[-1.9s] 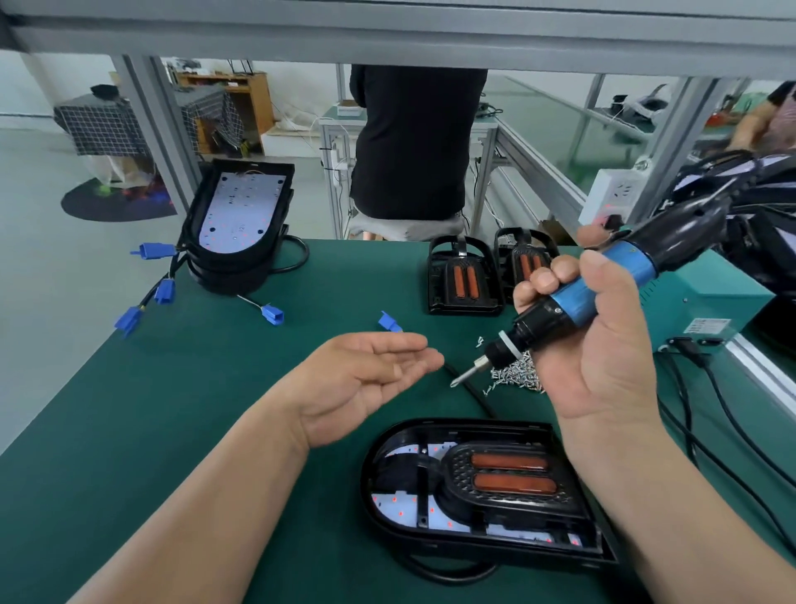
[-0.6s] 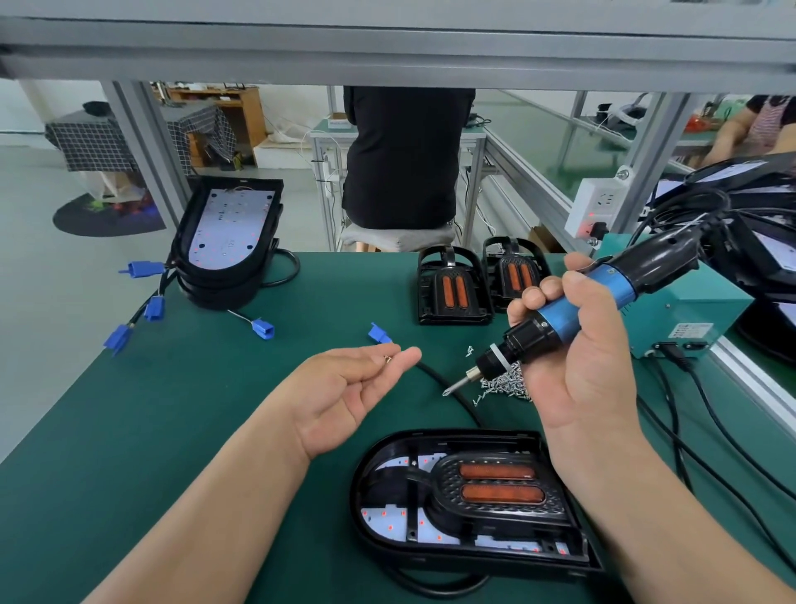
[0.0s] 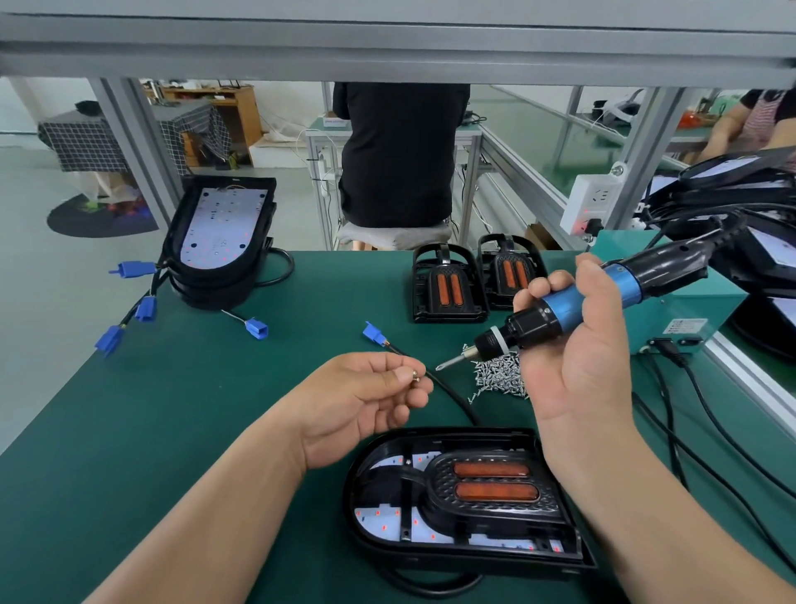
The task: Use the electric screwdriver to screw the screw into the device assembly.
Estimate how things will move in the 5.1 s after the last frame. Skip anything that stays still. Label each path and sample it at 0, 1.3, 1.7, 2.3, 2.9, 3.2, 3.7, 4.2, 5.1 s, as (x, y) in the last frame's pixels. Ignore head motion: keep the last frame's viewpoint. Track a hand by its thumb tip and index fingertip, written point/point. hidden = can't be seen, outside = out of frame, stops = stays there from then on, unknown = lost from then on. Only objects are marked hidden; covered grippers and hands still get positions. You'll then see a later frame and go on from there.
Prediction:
blue and black electric screwdriver: (580, 301) (570, 295) (569, 290) (574, 296) (583, 297) (555, 311) (504, 340) (489, 352) (477, 373)
black lamp assembly with orange strips: (468, 499) (468, 499) (468, 499) (468, 499) (468, 499) (468, 499) (464, 521) (463, 522) (453, 532)
small silver screw: (417, 376) (426, 375) (433, 377) (433, 386) (430, 394) (421, 473) (413, 527) (407, 541) (403, 547)
left hand: (414, 377)/(425, 376) (427, 383)/(436, 381) (425, 387)/(430, 385) (429, 391)/(439, 391) (411, 390)/(420, 392) (424, 403)/(421, 415) (426, 401)/(413, 421) (428, 405)/(414, 416) (414, 414)/(449, 435)
right hand: (568, 265)/(574, 266) (553, 264)/(561, 260) (550, 253)/(557, 254) (544, 271)/(557, 254) (566, 260)/(565, 251) (525, 278)/(515, 260) (460, 338)/(442, 298) (441, 357)/(420, 315) (415, 397)/(397, 340)

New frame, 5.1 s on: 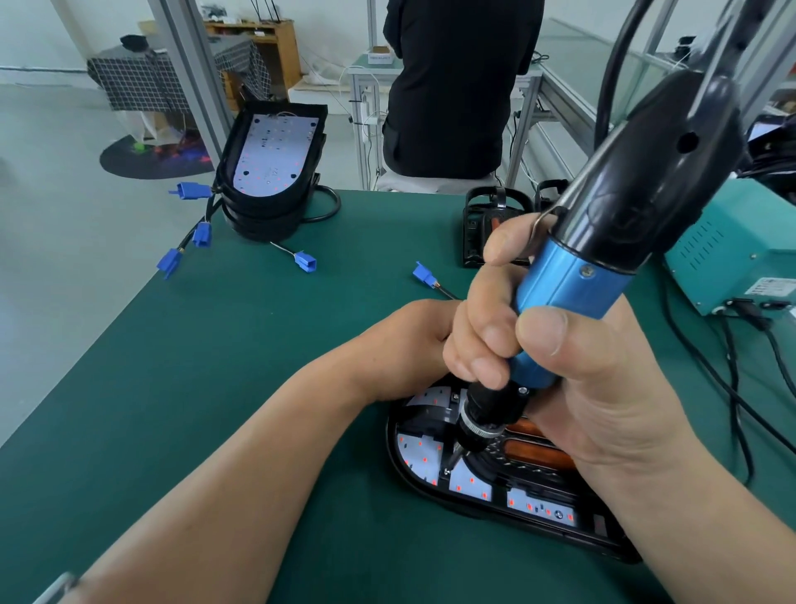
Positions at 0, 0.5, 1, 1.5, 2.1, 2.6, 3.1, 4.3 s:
blue and black electric screwdriver: (572, 286) (604, 268) (634, 251) (690, 246) (676, 250) (676, 250) (668, 238) outside
black lamp assembly with orange strips: (507, 458) (507, 460) (510, 451) (513, 438) (513, 438) (513, 438) (513, 438) (501, 416)
small silver screw: (446, 472) (447, 464) (448, 455) stops
small silver screw: hidden hidden hidden (487, 334) (485, 342) (486, 343) (488, 345) (571, 435)
left hand: (470, 347)/(510, 367) (479, 349)/(488, 348) (480, 339)/(483, 348) (475, 335)/(482, 324) (484, 347)/(491, 329) (486, 346)/(492, 329) (488, 347)/(496, 331) (487, 359)/(496, 352)

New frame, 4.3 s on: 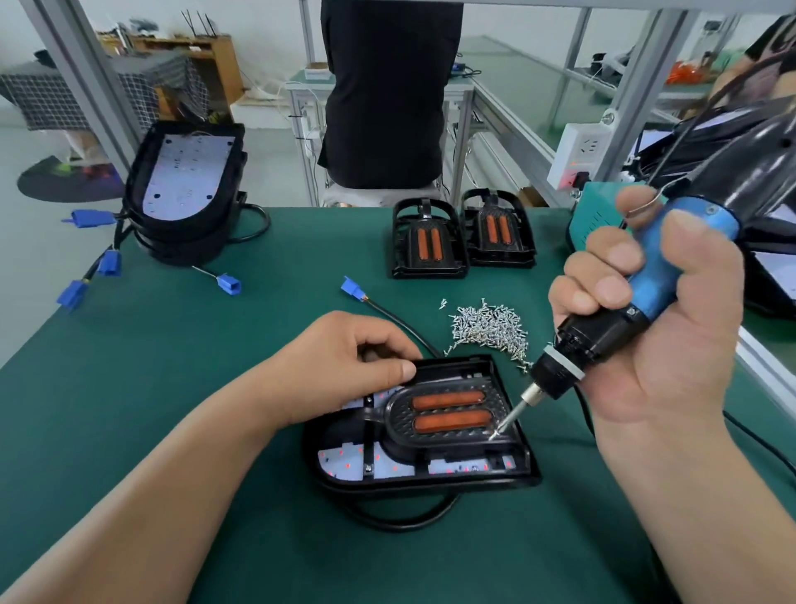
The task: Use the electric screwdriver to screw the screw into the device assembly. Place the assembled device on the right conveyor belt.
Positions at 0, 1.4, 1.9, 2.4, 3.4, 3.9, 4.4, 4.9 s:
blue and black electric screwdriver: (665, 264) (628, 273) (623, 277) (643, 259) (635, 313) (629, 322) (635, 330) (635, 330)
black lamp assembly with orange strips: (423, 426) (409, 411) (409, 411) (408, 408) (402, 405) stops
small silver screw: (494, 436) (483, 446) (483, 449) (481, 445) hidden hidden hidden hidden
left hand: (409, 370)/(416, 363) (397, 351)/(406, 344) (397, 351)/(407, 344) (397, 350)/(407, 343) (388, 350)/(398, 342) (384, 357)/(398, 351) (383, 351)/(395, 345) (383, 351)/(393, 346)
right hand: (648, 225)/(620, 211) (570, 281)/(562, 244) (560, 293)/(540, 258) (651, 214)/(577, 210) (598, 315)/(643, 314) (603, 308)/(635, 303) (457, 368)/(495, 364) (471, 371)/(486, 371)

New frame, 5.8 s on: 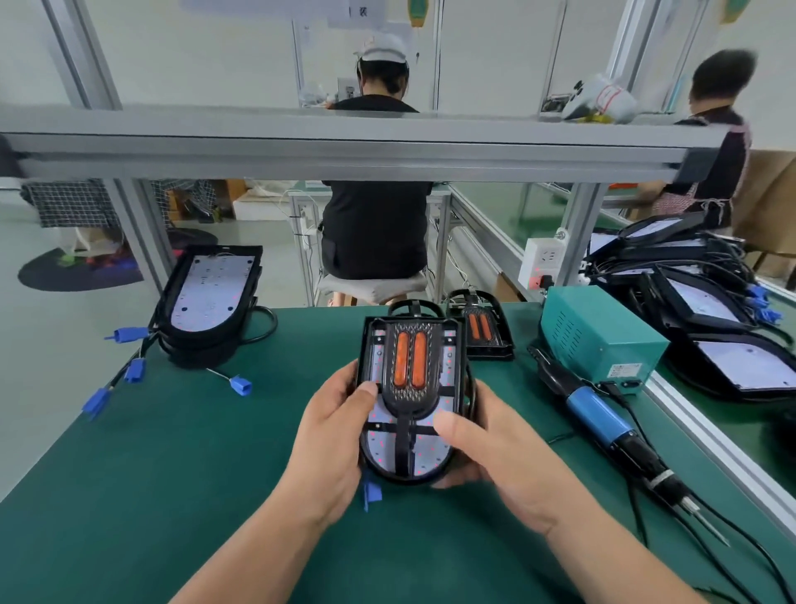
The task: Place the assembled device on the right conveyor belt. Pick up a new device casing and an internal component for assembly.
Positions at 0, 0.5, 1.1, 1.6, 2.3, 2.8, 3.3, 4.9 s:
black lamp assembly with orange strips: (410, 396) (438, 385) (728, 319) outside outside outside hidden hidden
left hand: (375, 385)/(396, 366) (389, 389)/(405, 359) (387, 412)/(418, 396) (388, 401)/(420, 403) stops
right hand: (428, 416)/(426, 382) (468, 416)/(445, 386) (776, 358)/(722, 321) outside outside outside unknown

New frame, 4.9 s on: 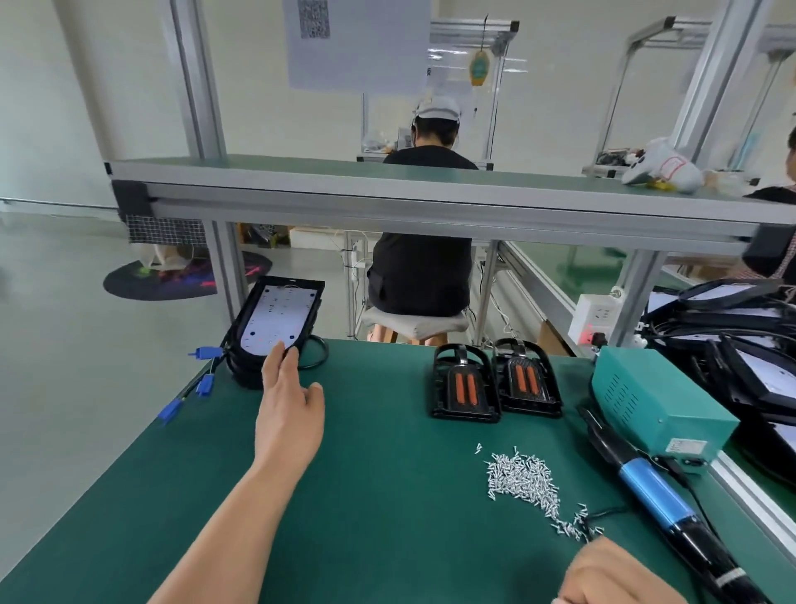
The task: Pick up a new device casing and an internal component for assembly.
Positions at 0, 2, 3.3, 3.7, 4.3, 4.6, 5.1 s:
black casing with white LED board: (276, 319) (425, 569) outside (429, 590) outside outside outside
black insert frame with orange strips: (464, 384) (460, 379) (445, 548) (441, 571) outside outside outside

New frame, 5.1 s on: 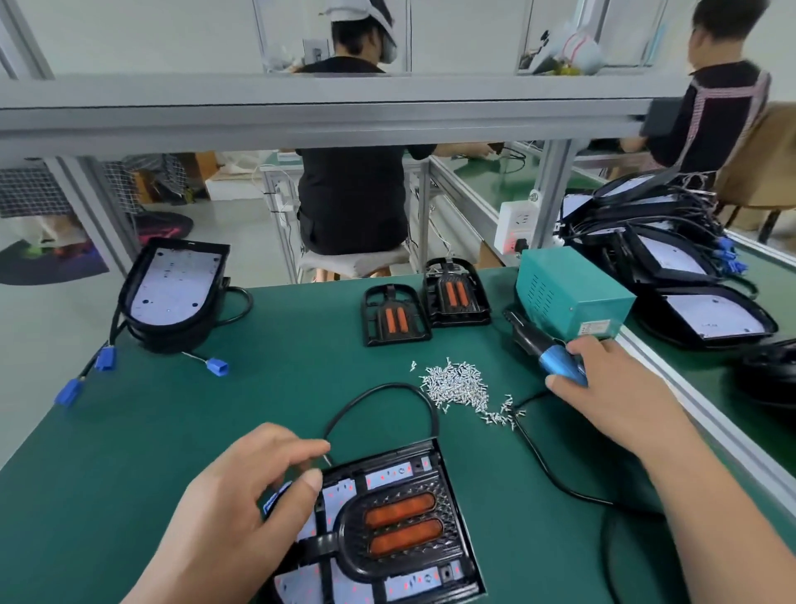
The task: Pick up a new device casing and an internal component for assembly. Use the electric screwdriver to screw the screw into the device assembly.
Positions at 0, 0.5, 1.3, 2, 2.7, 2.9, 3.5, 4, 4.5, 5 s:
blue and black electric screwdriver: (567, 370) (566, 367) (597, 337) (613, 342) (591, 333) (567, 319) (506, 344) (504, 342) (504, 339) (508, 335)
small bunch of silver screws: hidden hidden (483, 381) (442, 348) hidden hidden hidden (359, 409) (371, 408) (387, 403)
left hand: (313, 476)/(331, 456) (466, 380)/(456, 360) (458, 380)/(459, 390) (439, 350)/(446, 342) (321, 383)/(335, 372) (326, 377)/(342, 375) (357, 392)/(375, 394) (368, 394)/(391, 401) (376, 396)/(380, 405) (381, 415)/(388, 406)
right hand: (549, 378)/(570, 358) (557, 382)/(581, 365) (596, 330)/(580, 332) (607, 320)/(585, 320) (591, 309)/(569, 313) (564, 292)/(549, 298) (500, 301)/(502, 310) (512, 302)/(505, 306) (511, 298)/(505, 300) (512, 296)/(505, 295)

